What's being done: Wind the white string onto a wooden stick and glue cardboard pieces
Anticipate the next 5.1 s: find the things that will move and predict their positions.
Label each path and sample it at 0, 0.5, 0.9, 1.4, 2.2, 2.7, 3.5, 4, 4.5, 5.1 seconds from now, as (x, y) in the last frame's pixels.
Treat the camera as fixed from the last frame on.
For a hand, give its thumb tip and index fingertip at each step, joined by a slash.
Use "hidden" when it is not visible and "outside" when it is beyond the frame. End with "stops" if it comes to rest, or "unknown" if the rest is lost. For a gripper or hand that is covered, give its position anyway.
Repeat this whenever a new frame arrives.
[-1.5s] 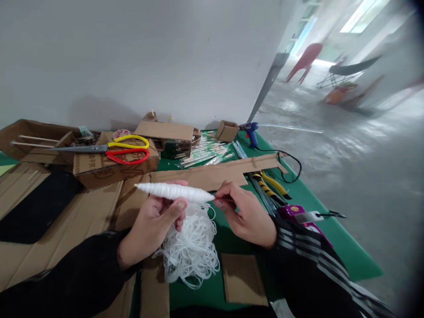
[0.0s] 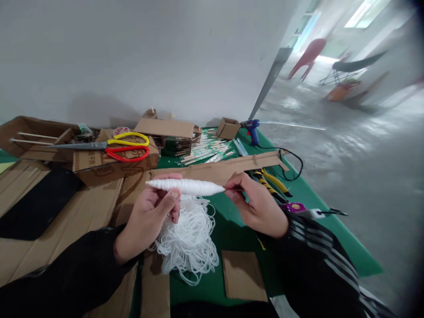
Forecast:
wooden stick wound with white string: (187, 186) (186, 186) (194, 198) (215, 200) (216, 210) (217, 209) (216, 210) (220, 208) (216, 210) (211, 216)
tangled bundle of white string: (188, 238) (188, 238) (188, 238) (200, 240) (200, 240) (197, 241) (194, 241) (189, 245) (194, 243) (190, 241)
left hand: (178, 189)/(179, 173) (178, 187)/(181, 175) (191, 200)/(193, 187) (198, 226)/(201, 212) (188, 231)/(191, 227) (194, 213)/(183, 218) (186, 227)/(185, 227) (186, 209)/(185, 220) (191, 228)/(194, 226) (186, 210)/(182, 211)
right hand: (228, 191)/(228, 192) (227, 189)/(225, 192) (205, 219)/(209, 182) (212, 207)/(207, 201) (207, 228)/(201, 218) (204, 226)/(200, 217) (203, 229)/(201, 222) (206, 220)/(199, 214) (200, 223)/(197, 214) (198, 231)/(196, 221)

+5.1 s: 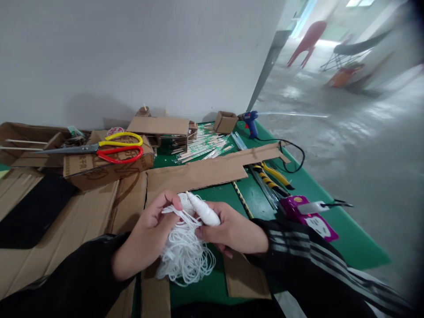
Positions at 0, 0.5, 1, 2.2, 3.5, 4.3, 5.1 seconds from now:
wooden stick wound with white string: (208, 216) (216, 206) (213, 208) (219, 204) (214, 209) (216, 204) (212, 206)
tangled bundle of white string: (185, 245) (187, 244) (186, 247) (185, 233) (187, 240) stops
left hand: (182, 211)/(177, 212) (188, 223)/(188, 221) (187, 211)/(186, 217) (196, 246)/(195, 239) (192, 223)/(179, 221) (191, 230)/(189, 228) (189, 217)/(185, 214)
right hand: (194, 232)/(193, 222) (198, 221)/(201, 213) (196, 223)/(199, 217) (200, 211)/(204, 211) (197, 219)/(201, 221) (200, 209)/(195, 206) (194, 208)/(198, 208)

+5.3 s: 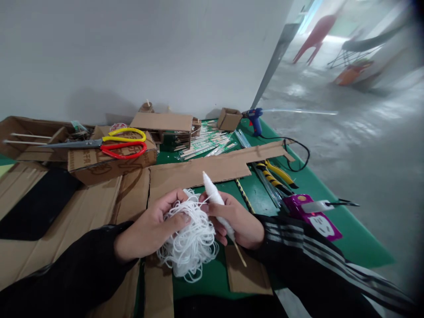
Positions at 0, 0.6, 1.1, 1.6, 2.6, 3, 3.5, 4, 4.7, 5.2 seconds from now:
wooden stick wound with white string: (217, 201) (221, 198) (214, 210) (214, 206) (213, 205) (218, 201) (219, 197) (211, 204) (207, 204) (208, 217)
tangled bundle of white string: (189, 237) (192, 239) (190, 240) (188, 239) (183, 242) (177, 245) (176, 247) (178, 256) (180, 254) (179, 241)
left hand: (193, 214)/(187, 211) (187, 233)/(194, 231) (193, 224)/(192, 215) (187, 217)/(187, 217) (186, 199)/(182, 207) (192, 206)/(186, 205) (187, 203)/(183, 217) (206, 228)/(204, 231) (206, 223)/(202, 226) (191, 211)/(181, 204)
right hand: (200, 207)/(201, 204) (205, 198)/(206, 201) (196, 226)/(198, 214) (198, 218)/(201, 215) (200, 217)/(200, 215) (206, 204)/(206, 207) (207, 192)/(207, 205) (196, 203)/(198, 211) (191, 211)/(196, 214) (193, 236)/(194, 233)

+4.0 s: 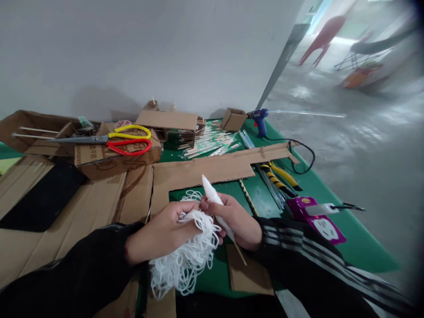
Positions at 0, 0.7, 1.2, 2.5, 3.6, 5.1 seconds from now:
wooden stick wound with white string: (216, 203) (212, 203) (213, 215) (205, 228) (179, 192) (173, 195)
tangled bundle of white string: (184, 253) (184, 250) (184, 238) (205, 252) (190, 233) (191, 242)
left hand: (211, 226)/(209, 229) (211, 222)/(207, 225) (196, 209)/(187, 202) (213, 244)/(220, 232) (181, 196)/(185, 186) (157, 178)/(173, 168)
right hand: (201, 201)/(203, 209) (196, 209)/(200, 212) (198, 234)/(198, 231) (211, 261)/(203, 252) (210, 198)/(205, 211) (214, 219)/(206, 217)

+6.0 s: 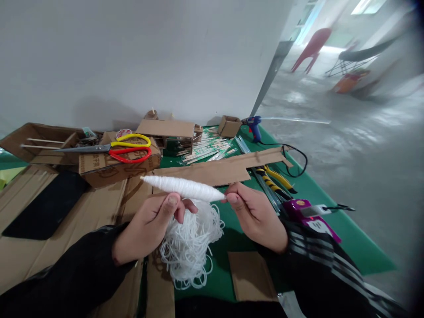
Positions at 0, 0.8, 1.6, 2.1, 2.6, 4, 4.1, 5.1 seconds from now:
wooden stick wound with white string: (185, 188) (183, 197) (177, 197) (177, 203) (177, 202) (184, 193) (182, 193) (187, 175)
left hand: (177, 192)/(181, 223) (183, 200)/(186, 196) (192, 206)/(191, 189) (194, 212)/(195, 191) (196, 212)/(197, 194) (182, 192)/(191, 184) (182, 190)/(190, 183) (178, 190)/(187, 206)
right hand: (226, 196)/(226, 204) (227, 202)/(228, 224) (227, 195)/(223, 204) (224, 199)/(223, 203) (222, 203)/(216, 203) (224, 196)/(224, 202) (223, 198)/(223, 203) (227, 192)/(220, 189)

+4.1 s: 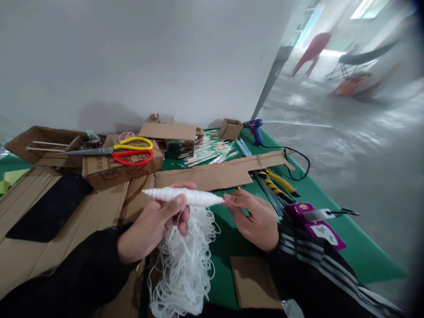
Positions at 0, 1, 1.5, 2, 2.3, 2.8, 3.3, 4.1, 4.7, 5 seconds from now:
wooden stick wound with white string: (185, 196) (190, 178) (182, 189) (182, 191) (181, 189) (180, 190) (180, 193) (177, 196) stops
left hand: (184, 194)/(192, 186) (181, 193)/(189, 209) (178, 191)/(185, 173) (180, 196)/(191, 176) (181, 196)/(190, 177) (182, 197)/(192, 182) (185, 200)/(194, 186) (190, 205)/(198, 189) (191, 203)/(198, 190) (191, 206)/(198, 193)
right hand: (226, 202)/(226, 207) (229, 196)/(222, 193) (227, 198)/(218, 194) (228, 197)/(224, 196) (229, 198)/(224, 202) (226, 199)/(226, 202) (227, 199)/(226, 201) (226, 203)/(224, 209) (220, 207)/(221, 204) (222, 205)/(220, 208)

